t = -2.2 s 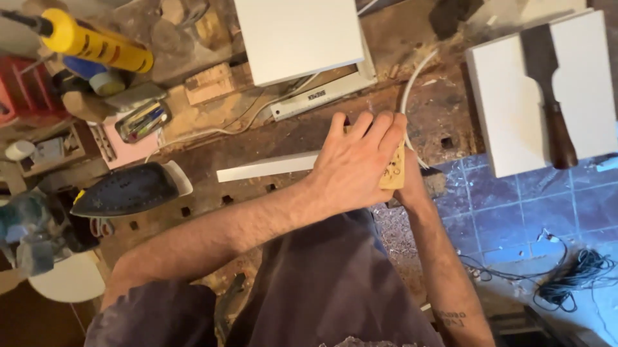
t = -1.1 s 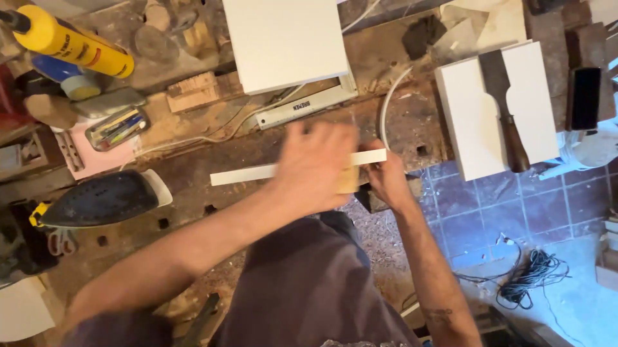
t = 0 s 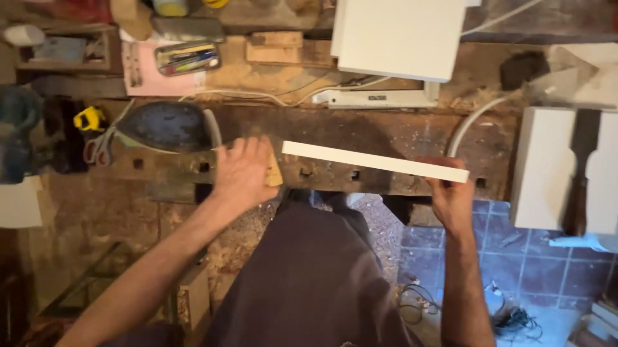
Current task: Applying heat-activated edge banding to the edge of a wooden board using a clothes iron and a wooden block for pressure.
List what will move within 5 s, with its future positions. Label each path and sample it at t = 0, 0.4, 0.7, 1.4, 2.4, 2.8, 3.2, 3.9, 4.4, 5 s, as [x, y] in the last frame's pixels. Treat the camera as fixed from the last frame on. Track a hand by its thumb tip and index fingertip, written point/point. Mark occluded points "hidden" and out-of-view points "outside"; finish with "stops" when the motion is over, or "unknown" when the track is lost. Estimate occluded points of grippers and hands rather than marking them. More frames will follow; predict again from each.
small wooden block with drilled holes: [272, 171] [262, 156] [244, 146] stops
white square board: [376, 162] [360, 163] [372, 166] [524, 141] [596, 169] [590, 172] [583, 173] stops
wide chisel with wooden handle: [580, 172] [580, 172] [580, 172] [580, 172] outside outside outside [502, 171] [487, 161] [486, 164]
white square board: [401, 37] [401, 37] [401, 37] [401, 37] [401, 37] [401, 37] [401, 37] [401, 37] [401, 37] [386, 7]
left hand: [268, 194]/[260, 142] [271, 175]/[265, 128] [315, 144]/[311, 125] [487, 180]/[489, 166] [580, 189]/[578, 180] [580, 191]/[573, 180] [592, 191]/[571, 192] [388, 201]/[380, 200] [332, 197]/[327, 198] [263, 191]/[254, 165]
right hand: [418, 168]/[426, 160] [420, 171]/[429, 161] [444, 203]/[451, 195] outside/[611, 212] outside outside outside [483, 198]/[500, 199] [471, 189]/[494, 190] [433, 63]/[423, 85]

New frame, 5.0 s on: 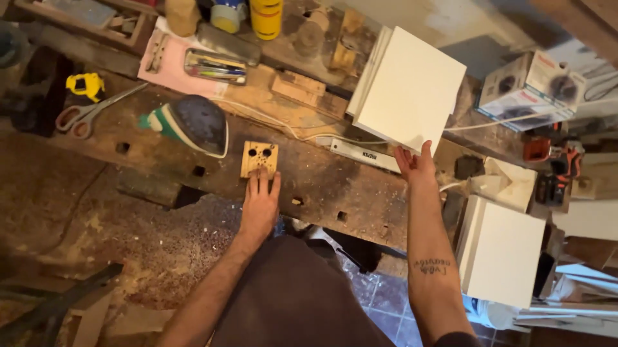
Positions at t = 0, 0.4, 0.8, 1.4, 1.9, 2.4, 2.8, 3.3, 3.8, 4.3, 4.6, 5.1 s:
white square board: [410, 92] [413, 91] [412, 95] [425, 118] [438, 164] [380, 193] [381, 193] [406, 197] [406, 198] [403, 202] stops
white edge banding strip: hidden hidden hidden hidden hidden hidden hidden hidden [433, 202] [477, 217] [433, 194] [392, 214]
left hand: [275, 203]/[277, 176] [291, 203]/[288, 179] [314, 217]/[310, 197] [322, 212]/[318, 199] [353, 152]/[337, 110] [319, 177]/[317, 166] [325, 179]/[323, 165] [381, 201]/[388, 175] [378, 201]/[384, 175] [387, 198]/[392, 176] [431, 193]/[415, 141] [344, 160]/[349, 156]
right hand: [431, 143]/[415, 157] [429, 143]/[420, 149] [427, 152]/[418, 159] [446, 160]/[439, 161] [490, 218]/[511, 211] [423, 217]/[431, 211] [424, 214]/[430, 201] [437, 226]/[448, 213] [421, 231]/[422, 231] [483, 238]/[484, 236] [505, 232]/[503, 230] [457, 222]/[453, 221]

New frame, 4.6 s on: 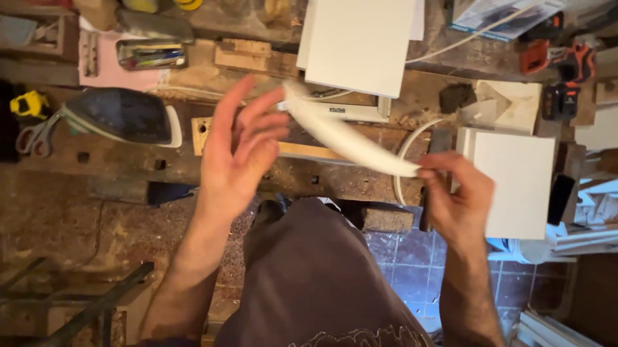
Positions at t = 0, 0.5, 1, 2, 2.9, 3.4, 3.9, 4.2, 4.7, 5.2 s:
white square board: [314, 152] [314, 152] [314, 152] [314, 152] [314, 152] [314, 152] [247, 159] [248, 157] [322, 165] [332, 162]
white edge banding strip: [343, 140] [286, 172] [291, 148] [297, 151] [330, 154] [316, 159] [308, 164] [315, 161] [323, 159] [334, 160]
teal and white clothes iron: [121, 117] [121, 117] [121, 117] [121, 117] [121, 117] [121, 117] [121, 117] [129, 121] [132, 132] [168, 142]
left hand: [272, 141]/[254, 85] [221, 126]/[227, 119] [226, 132]/[224, 134] [227, 135]/[226, 135] [229, 133]/[226, 130] [207, 143]/[210, 144] [101, 155]/[49, 129] [118, 138]/[98, 116] [151, 134]/[125, 107] [197, 153]/[181, 127]
right hand: [426, 166]/[424, 165] [359, 167]/[358, 166] [352, 152]/[351, 144] [326, 160]/[325, 150] [264, 152]/[259, 145] [256, 154]/[248, 148] [249, 156]/[242, 153] [253, 154]/[247, 152] [257, 153]/[253, 150] [267, 156]/[264, 154]

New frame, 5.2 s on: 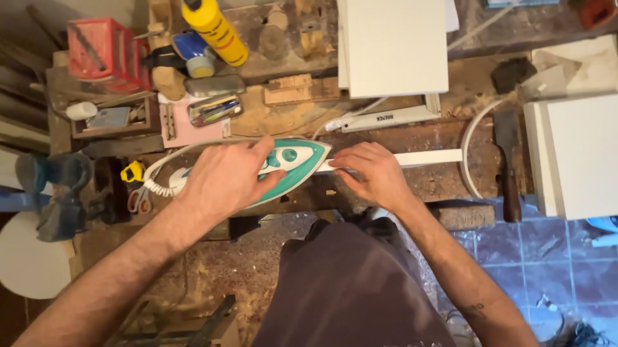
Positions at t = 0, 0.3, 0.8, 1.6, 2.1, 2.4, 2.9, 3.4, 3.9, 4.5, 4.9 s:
white square board: [401, 161] [355, 164] [411, 159] [445, 156] [443, 155] [442, 155] [440, 154] [436, 155] [309, 167] [375, 162] [418, 158]
white edge banding strip: [401, 159] [357, 161] [419, 153] [455, 150] [453, 150] [452, 150] [451, 150] [444, 153] [314, 166] [379, 160] [421, 157]
teal and white clothes iron: [253, 173] [270, 170] [335, 158] [420, 131] [469, 137] [452, 140] [372, 152] [380, 152] [444, 145] [417, 146] [345, 151]
left hand: [278, 177]/[260, 159] [294, 177]/[276, 161] [351, 167]/[328, 153] [433, 158]/[412, 143] [483, 157]/[479, 135] [462, 161]/[458, 137] [398, 168]/[382, 149] [406, 168]/[401, 146] [479, 162]/[480, 136] [451, 164]/[449, 134] [376, 167]/[372, 143]
right hand: [335, 169]/[332, 167] [362, 167]/[362, 166] [444, 158]/[447, 154] [460, 154]/[456, 139] [450, 164]/[441, 146] [450, 162]/[443, 147] [458, 159]/[457, 145] [440, 160]/[441, 148] [438, 159]/[437, 151] [434, 162]/[432, 155] [432, 159]/[435, 152]

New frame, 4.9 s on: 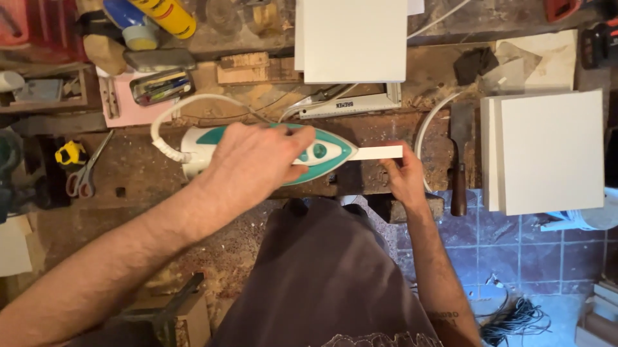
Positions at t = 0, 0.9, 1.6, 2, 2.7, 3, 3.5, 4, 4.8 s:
white square board: [367, 153] [336, 154] [335, 154] [341, 154] [248, 159] [270, 158] [266, 159] [253, 160] [330, 155]
white edge banding strip: [367, 153] [336, 154] [335, 154] [341, 154] [248, 159] [270, 158] [266, 159] [253, 160] [330, 155]
teal and white clothes iron: [268, 154] [223, 155] [222, 155] [236, 155] [342, 140] [379, 137] [379, 139] [348, 139] [217, 154]
left hand: [301, 172]/[299, 146] [255, 171]/[251, 144] [255, 172]/[251, 146] [269, 172]/[265, 145] [376, 158]/[382, 133] [410, 157]/[419, 130] [416, 152]/[417, 129] [383, 158]/[390, 130] [249, 163]/[247, 137]

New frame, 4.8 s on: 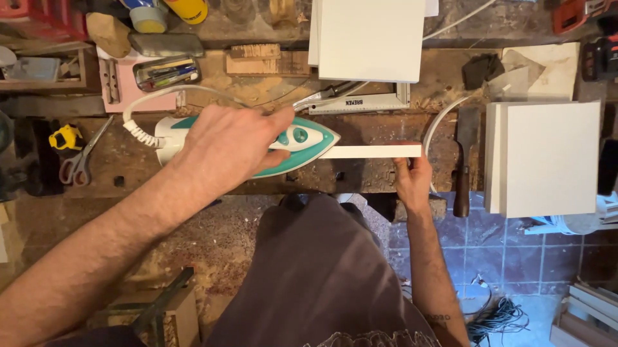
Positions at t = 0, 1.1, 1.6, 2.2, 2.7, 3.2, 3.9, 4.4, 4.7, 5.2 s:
white square board: [348, 151] [283, 151] [409, 153] [345, 152] [280, 155] [413, 153] [343, 153] [341, 153] [342, 150] [353, 153]
white edge banding strip: [348, 151] [283, 151] [409, 153] [345, 152] [280, 155] [413, 153] [343, 151] [343, 152] [344, 149] [355, 151]
teal and white clothes iron: [248, 145] [401, 137] [341, 148] [256, 157] [389, 150] [348, 146] [183, 134] [137, 133] [129, 140] [130, 142]
left hand: [280, 155]/[279, 129] [440, 141]/[453, 132] [373, 168]/[383, 146] [286, 179]/[283, 158] [432, 168]/[443, 150] [380, 160]/[390, 145] [165, 142]/[151, 121] [115, 145]/[110, 136] [103, 161]/[101, 145] [219, 184]/[210, 162]
right hand: [396, 153]/[396, 145] [405, 158]/[405, 150] [393, 153]/[393, 147] [400, 154]/[398, 147] [394, 157]/[394, 152] [397, 154]/[397, 150] [392, 153]/[394, 144] [378, 155]/[384, 147] [379, 154]/[386, 146] [387, 154]/[393, 147]

